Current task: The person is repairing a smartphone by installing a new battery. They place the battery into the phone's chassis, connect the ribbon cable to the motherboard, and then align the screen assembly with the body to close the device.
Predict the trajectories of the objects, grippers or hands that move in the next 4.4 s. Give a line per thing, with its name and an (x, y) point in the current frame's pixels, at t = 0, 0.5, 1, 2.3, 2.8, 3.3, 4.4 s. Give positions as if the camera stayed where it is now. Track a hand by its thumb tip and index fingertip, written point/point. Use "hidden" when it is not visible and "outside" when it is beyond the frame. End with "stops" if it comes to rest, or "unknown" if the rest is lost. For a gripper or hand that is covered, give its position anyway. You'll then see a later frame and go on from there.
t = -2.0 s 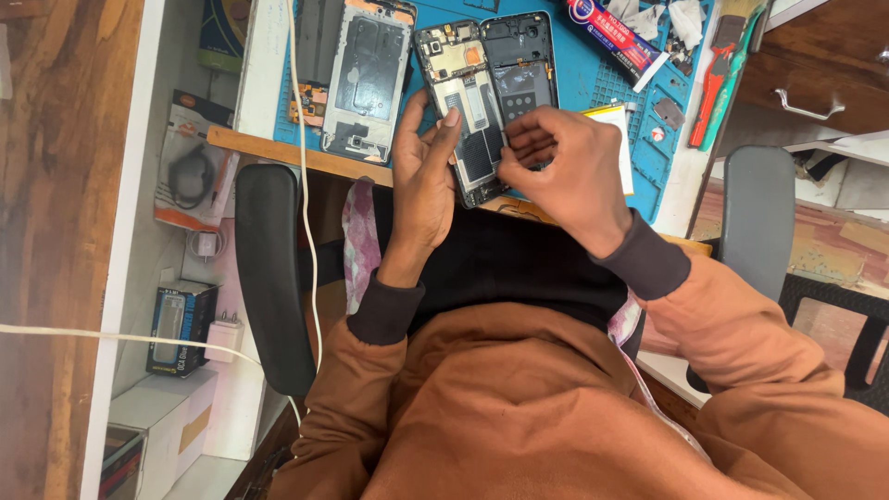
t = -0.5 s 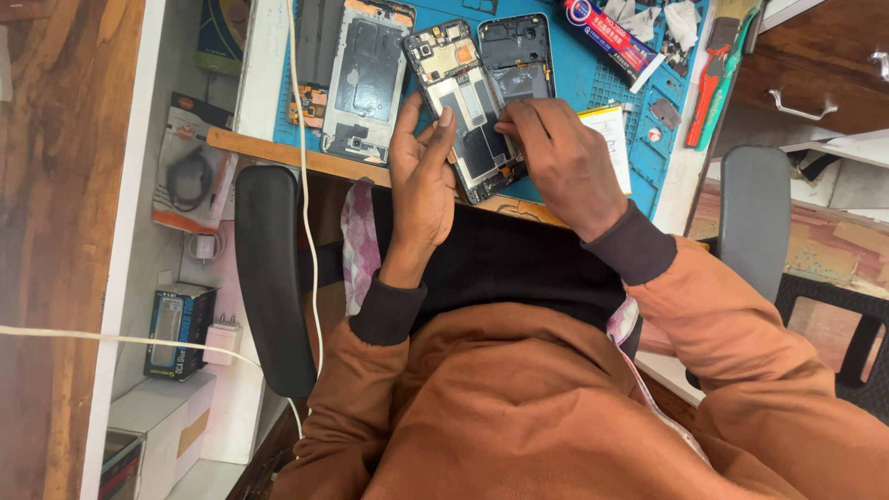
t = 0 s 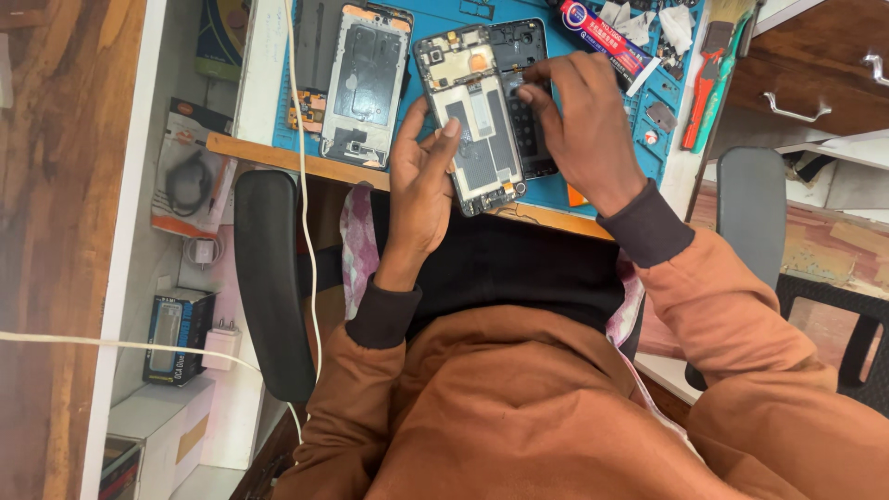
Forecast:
open smartphone chassis with exposed motherboard: (469, 121) (496, 131) (496, 134) (487, 132) (478, 126) (465, 121) (492, 133)
white and orange phone battery: (583, 174) (583, 174) (583, 174) (583, 174) (583, 174) (604, 153) (508, 155)
left hand: (455, 126)/(453, 90) (479, 147)/(473, 97) (481, 149)/(474, 94) (467, 136)/(463, 91) (458, 128)/(444, 79) (448, 125)/(432, 77) (459, 136)/(459, 86)
right hand: (525, 90)/(533, 73) (512, 105)/(511, 55) (513, 103)/(502, 83) (512, 101)/(495, 89) (530, 152)/(518, 96) (563, 168)/(625, 94) (507, 153)/(510, 132)

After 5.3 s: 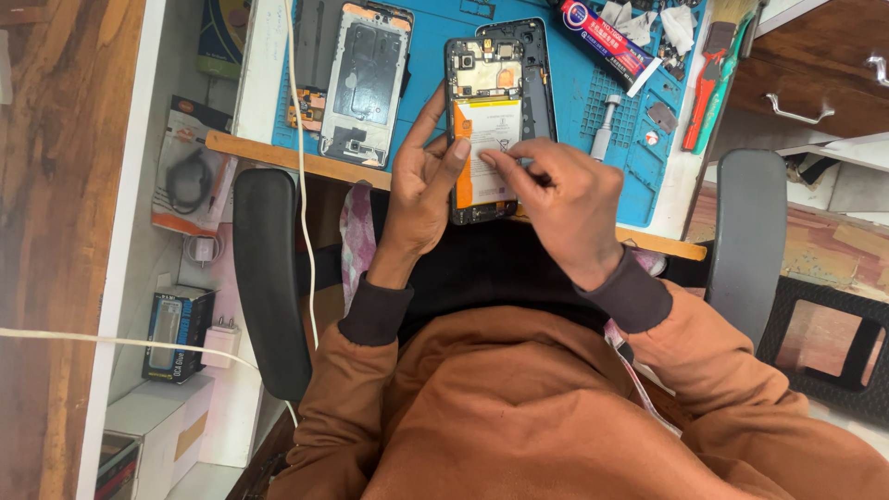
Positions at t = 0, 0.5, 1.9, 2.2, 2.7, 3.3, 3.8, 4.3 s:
open smartphone chassis with exposed motherboard: (485, 132) (475, 124) (575, 148) (573, 149) (565, 159) (569, 161) (580, 158) (584, 156)
white and orange phone battery: (486, 153) (475, 146) (596, 176) (592, 178) (590, 186) (595, 189) (606, 187) (607, 187)
left hand: (466, 143)/(451, 84) (457, 136)/(435, 75) (551, 187)/(532, 107) (554, 185)/(535, 109) (544, 181)/(513, 94) (549, 183)/(517, 100) (560, 190)/(540, 115) (563, 191)/(545, 118)
right hand: (491, 156)/(513, 159) (530, 147)/(535, 111) (624, 131)/(597, 107) (621, 129)/(595, 110) (622, 121)/(589, 107) (635, 131)/(603, 115) (624, 133)/(605, 114) (632, 137)/(610, 121)

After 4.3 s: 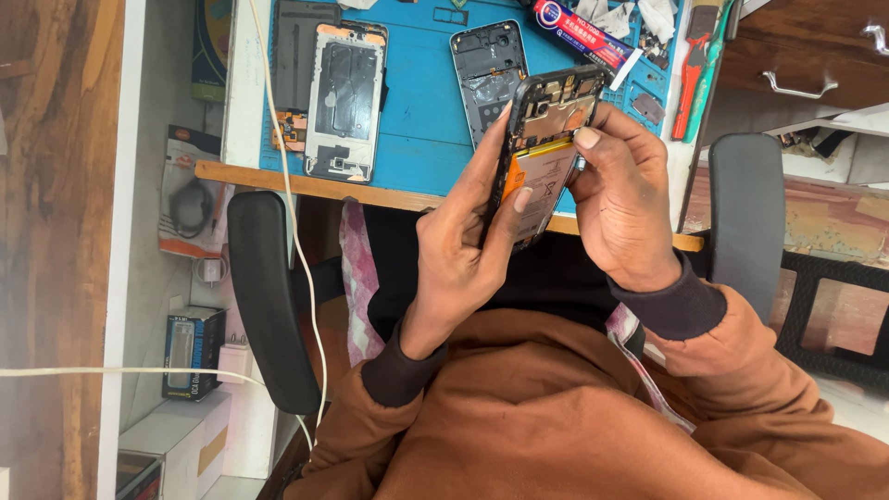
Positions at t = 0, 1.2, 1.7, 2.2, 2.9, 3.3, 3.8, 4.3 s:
open smartphone chassis with exposed motherboard: (542, 158) (502, 159) (502, 191) (503, 193) (506, 183) (512, 186) (512, 183) (514, 199)
white and orange phone battery: (536, 190) (505, 186) (497, 213) (498, 218) (504, 211) (508, 214) (507, 211) (510, 223)
left hand: (524, 194)/(496, 125) (488, 176)/(452, 108) (477, 166)/(482, 124) (482, 169)/(494, 125) (489, 171)/(456, 115) (493, 169)/(464, 119) (493, 171)/(464, 118) (494, 172)/(484, 131)
right hand: (589, 135)/(566, 121) (526, 187)/(527, 97) (507, 238)/(531, 155) (497, 241)/(533, 153) (573, 152)/(568, 154) (582, 148)/(568, 149) (580, 147)/(552, 154) (609, 148)/(586, 170)

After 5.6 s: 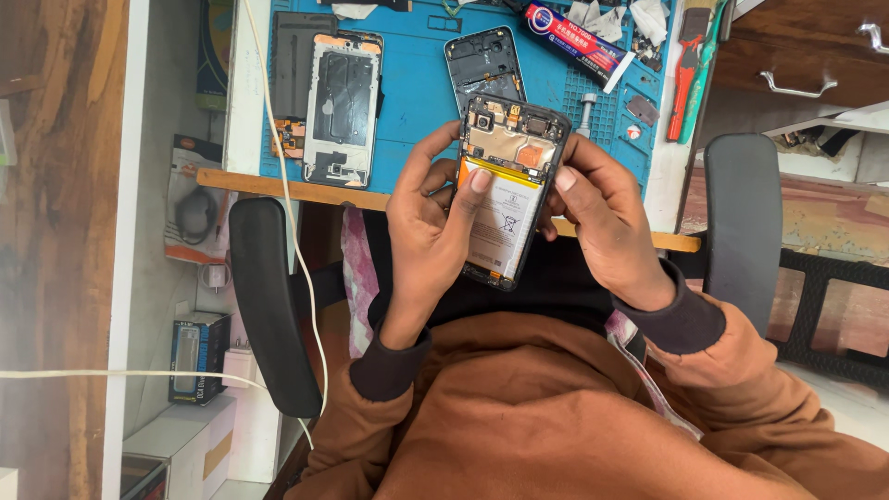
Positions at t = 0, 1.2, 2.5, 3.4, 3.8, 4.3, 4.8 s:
open smartphone chassis with exposed motherboard: (506, 192) (481, 150) (482, 139) (469, 152) (462, 162) (462, 168) (413, 164)
white and orange phone battery: (499, 218) (489, 171) (488, 160) (476, 177) (470, 185) (470, 190) (422, 181)
left hand: (484, 174)/(460, 123) (462, 167)/(419, 105) (480, 194)/(417, 97) (453, 164)/(437, 175) (447, 164)/(423, 199) (447, 167)/(439, 180) (392, 145)/(424, 125)
right hand: (561, 169)/(536, 174) (532, 213)/(519, 143) (530, 195)/(520, 127) (516, 212)/(502, 147) (516, 216)/(503, 151) (519, 213)/(508, 158) (553, 135)/(563, 107)

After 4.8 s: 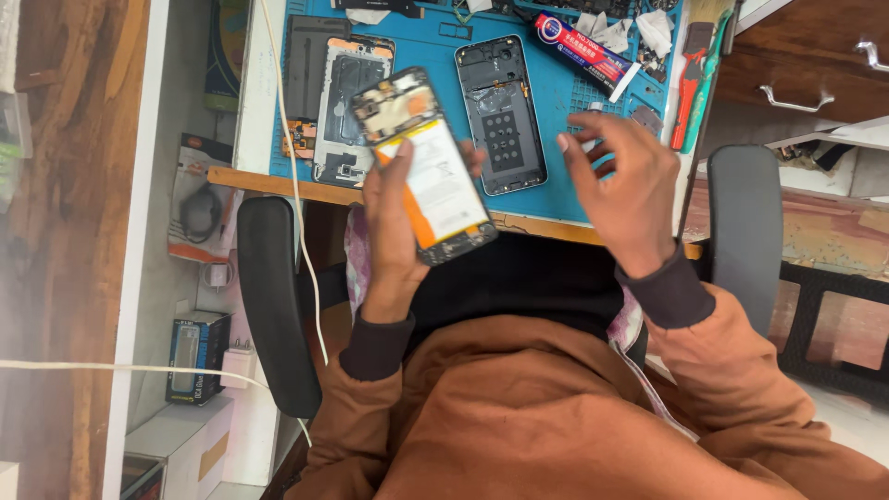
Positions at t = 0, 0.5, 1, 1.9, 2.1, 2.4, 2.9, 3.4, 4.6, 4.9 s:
open smartphone chassis with exposed motherboard: (425, 167) (407, 161) (412, 160) (410, 159) (411, 159) (415, 159) (411, 143) (460, 21) (368, 93) (334, 81)
white and orange phone battery: (433, 183) (417, 176) (421, 175) (419, 175) (421, 173) (424, 174) (419, 157) hidden (375, 108) (344, 97)
phone midframe with light blue rim: (501, 115) (501, 115) (501, 115) (491, 115) (493, 113) (489, 116) (490, 115) (490, 113) (425, 126) (392, 116)
dark gray phone back cover: (501, 118) (501, 118) (501, 118) (481, 121) (487, 119) (484, 120) (485, 119) (492, 123) (483, 119) (482, 119)
left hand: (406, 148)/(437, 129) (403, 145)/(409, 115) (416, 143)/(413, 111) (417, 147)/(409, 110) (418, 145)/(413, 111) (422, 146)/(415, 111) (432, 124)/(416, 95) (517, 49)/outside (403, 94)/(336, 37) (370, 78)/(306, 21)
right hand: (563, 141)/(574, 114) (535, 155)/(550, 119) (522, 125)/(531, 74) (510, 111)/(485, 33) (513, 110)/(488, 26) (509, 110)/(491, 24) (523, 84)/(498, 21) (520, 116)/(505, 47) (504, 194)/(476, 59) (507, 198)/(477, 64)

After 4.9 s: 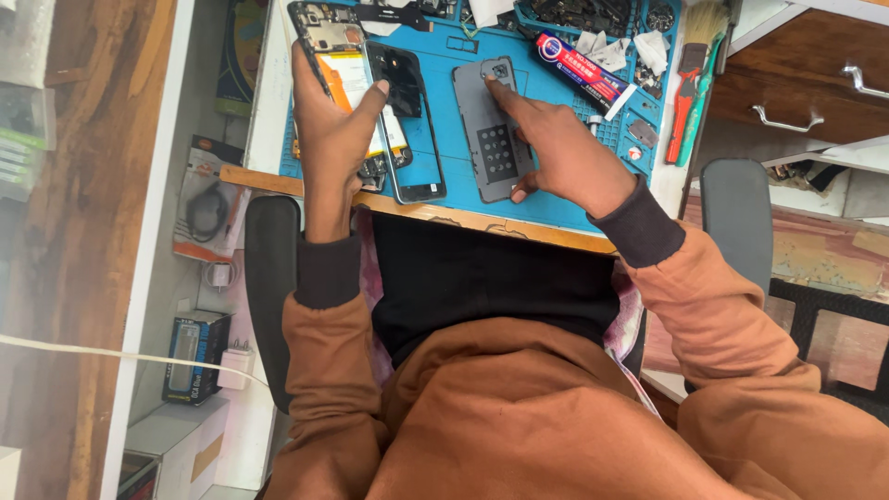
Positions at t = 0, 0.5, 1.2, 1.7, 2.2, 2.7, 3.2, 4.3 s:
open smartphone chassis with exposed motherboard: (350, 89) (366, 152) (453, 173) (465, 176) (394, 156) (422, 164) (382, 161) (381, 157)
white and orange phone battery: (358, 104) (375, 166) (462, 191) (473, 194) (405, 170) (430, 183) (392, 178) (392, 176)
phone midframe with light blue rim: (404, 124) (425, 176) (519, 194) (558, 178) (587, 124) (508, 179) (452, 175) (440, 148)
left hand: (385, 87)/(325, 31) (393, 146)/(357, 105) (486, 174)/(431, 123) (434, 157)/(452, 119) (372, 140)/(374, 101) (450, 170)/(394, 114) (416, 157)/(361, 112) (408, 148)/(376, 111)
right hand: (514, 206)/(489, 77) (515, 180)/(495, 85) (496, 232)/(558, 129) (530, 221)/(578, 133) (600, 145)/(575, 135) (496, 229)/(523, 204) (543, 250)/(544, 241) (525, 163)/(521, 146)

